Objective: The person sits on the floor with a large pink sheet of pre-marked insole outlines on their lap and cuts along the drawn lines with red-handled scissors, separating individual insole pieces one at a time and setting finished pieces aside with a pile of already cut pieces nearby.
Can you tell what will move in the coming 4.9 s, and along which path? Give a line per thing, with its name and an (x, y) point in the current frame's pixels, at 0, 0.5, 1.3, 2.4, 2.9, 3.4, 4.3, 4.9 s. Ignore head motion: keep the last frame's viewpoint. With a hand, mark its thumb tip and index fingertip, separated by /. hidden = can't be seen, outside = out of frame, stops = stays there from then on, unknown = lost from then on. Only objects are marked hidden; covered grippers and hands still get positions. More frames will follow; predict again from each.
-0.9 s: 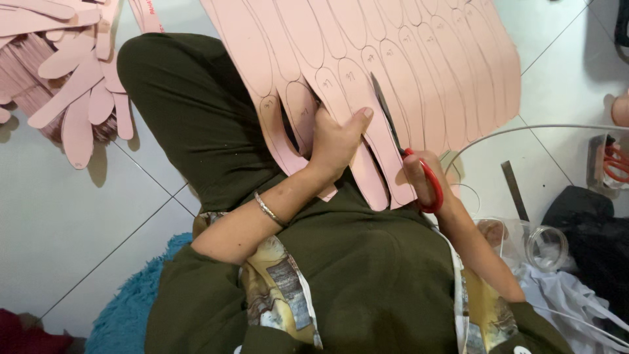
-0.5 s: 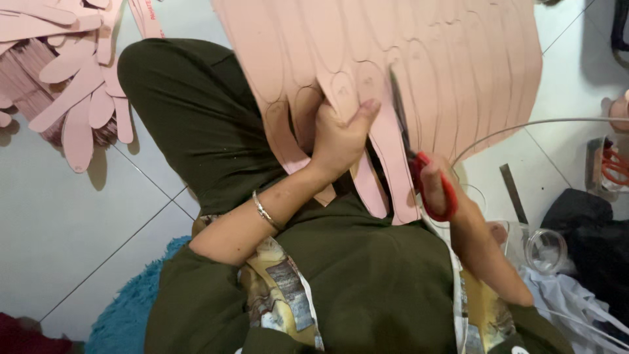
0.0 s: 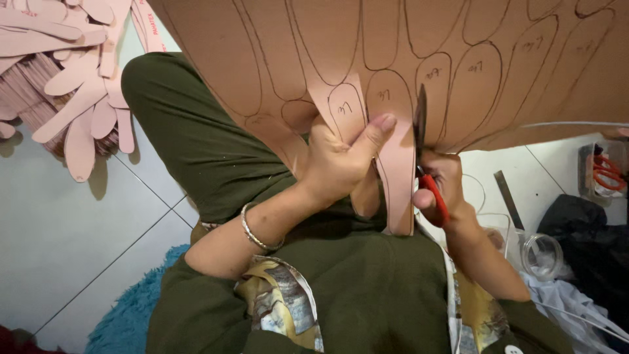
large pink sheet with insole outlines: (393, 59) (389, 57) (395, 58) (393, 63) (398, 57) (390, 50) (385, 86) (385, 86)
red-handled scissors: (421, 169) (416, 168) (420, 158) (415, 148) (412, 135) (406, 138) (415, 139) (420, 142)
left hand: (387, 123)/(389, 127) (383, 120)/(381, 127) (387, 124)/(384, 130) (392, 138)/(389, 143) (385, 133)/(389, 126) (358, 147)/(340, 105) outside/(457, 327) outside/(469, 326)
right hand: (424, 202)/(408, 174) (417, 198)/(395, 174) (425, 180)/(401, 161) (422, 173)/(391, 158) (415, 157)/(383, 150) (393, 159)/(376, 155) (397, 149)/(386, 150) (403, 151)/(391, 151)

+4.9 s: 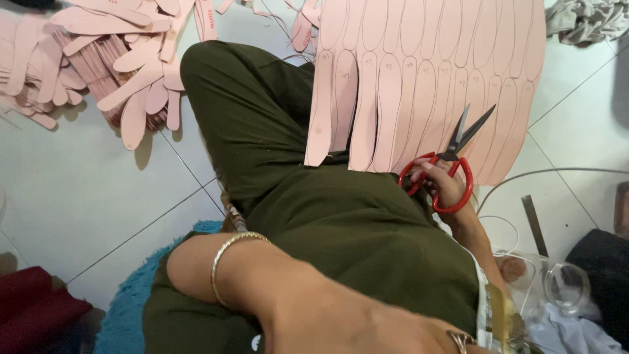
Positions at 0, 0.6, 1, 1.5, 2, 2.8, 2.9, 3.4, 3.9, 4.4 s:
large pink sheet with insole outlines: (428, 64) (427, 66) (427, 39) (394, 19) outside (370, 20) (369, 32) (392, 32) (441, 51) (401, 52)
red-handled scissors: (448, 157) (446, 161) (444, 155) (498, 115) (450, 151) (501, 130) (548, 125) (597, 93) (569, 117) (496, 103)
left hand: outside/(495, 353) (339, 71)/(343, 62) (369, 24)/(366, 33) unknown
right hand: (429, 165)/(415, 163) (426, 170)/(414, 167) (420, 167)/(423, 154) (456, 135)/(467, 111) (423, 181)/(422, 151) (480, 152)/(463, 126) (497, 130)/(508, 106) (583, 97)/(585, 66) (551, 89)/(539, 78) (471, 86)/(466, 83)

